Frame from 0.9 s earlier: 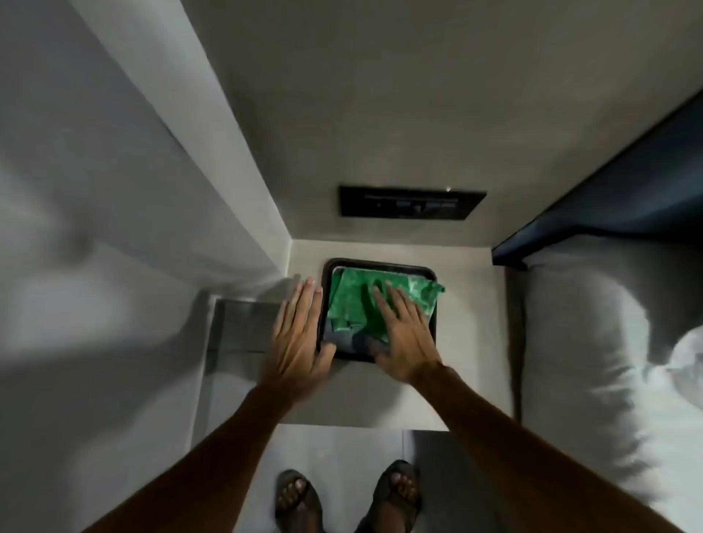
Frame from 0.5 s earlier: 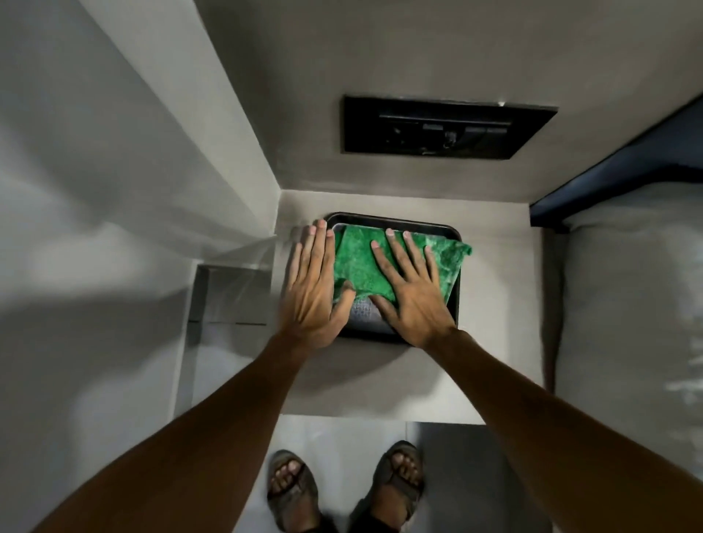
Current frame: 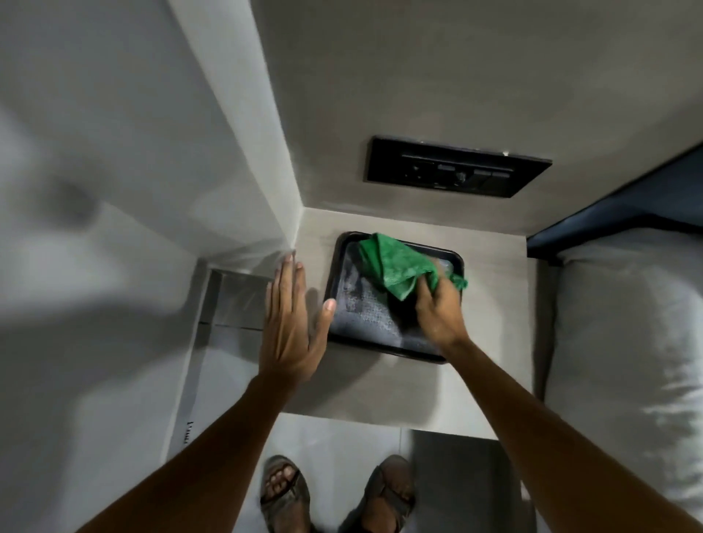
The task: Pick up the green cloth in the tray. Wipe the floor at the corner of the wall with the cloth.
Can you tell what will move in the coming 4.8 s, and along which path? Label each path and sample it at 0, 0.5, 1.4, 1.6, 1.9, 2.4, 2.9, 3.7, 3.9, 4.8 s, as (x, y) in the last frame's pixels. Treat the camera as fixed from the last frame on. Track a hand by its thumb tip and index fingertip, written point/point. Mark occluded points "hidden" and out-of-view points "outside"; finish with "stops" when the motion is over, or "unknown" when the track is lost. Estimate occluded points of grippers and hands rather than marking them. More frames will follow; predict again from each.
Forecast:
green cloth: (404, 266) (300, 321) (181, 437) (203, 434) (197, 438) (202, 438) (198, 464) (200, 456) (199, 441) (202, 439)
left hand: (326, 299)/(295, 264) (207, 405)/(171, 364) (192, 524)/(162, 509) (210, 498)/(206, 498) (213, 497)/(197, 491) (207, 509)/(186, 506) (198, 515)/(177, 512) (208, 516)/(176, 520) (211, 514)/(177, 520) (217, 510)/(178, 519)
right hand: (421, 276)/(418, 260) (332, 315)/(328, 284) (204, 435)/(171, 429) (224, 455)/(192, 448) (204, 457)/(195, 438) (204, 457)/(193, 434) (213, 475)/(189, 461) (202, 477)/(189, 455) (213, 451)/(192, 434) (202, 456)/(192, 436)

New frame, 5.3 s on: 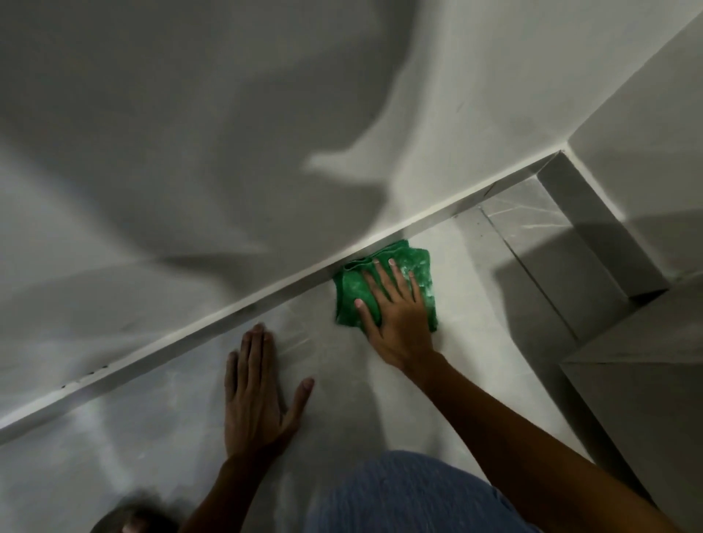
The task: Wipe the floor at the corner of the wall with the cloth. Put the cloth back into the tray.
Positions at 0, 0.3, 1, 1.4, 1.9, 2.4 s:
green cloth: (386, 288) (384, 286) (361, 297) (356, 350) (533, 323) hidden
left hand: (304, 378)/(262, 335) (305, 377)/(262, 335) (308, 387)/(268, 337) (303, 389)/(265, 330) (404, 363)/(348, 258) unknown
right hand: (362, 299)/(369, 269) (366, 305)/(364, 273) (339, 312)/(342, 287) (343, 357)/(336, 337) (584, 278)/(500, 280) unknown

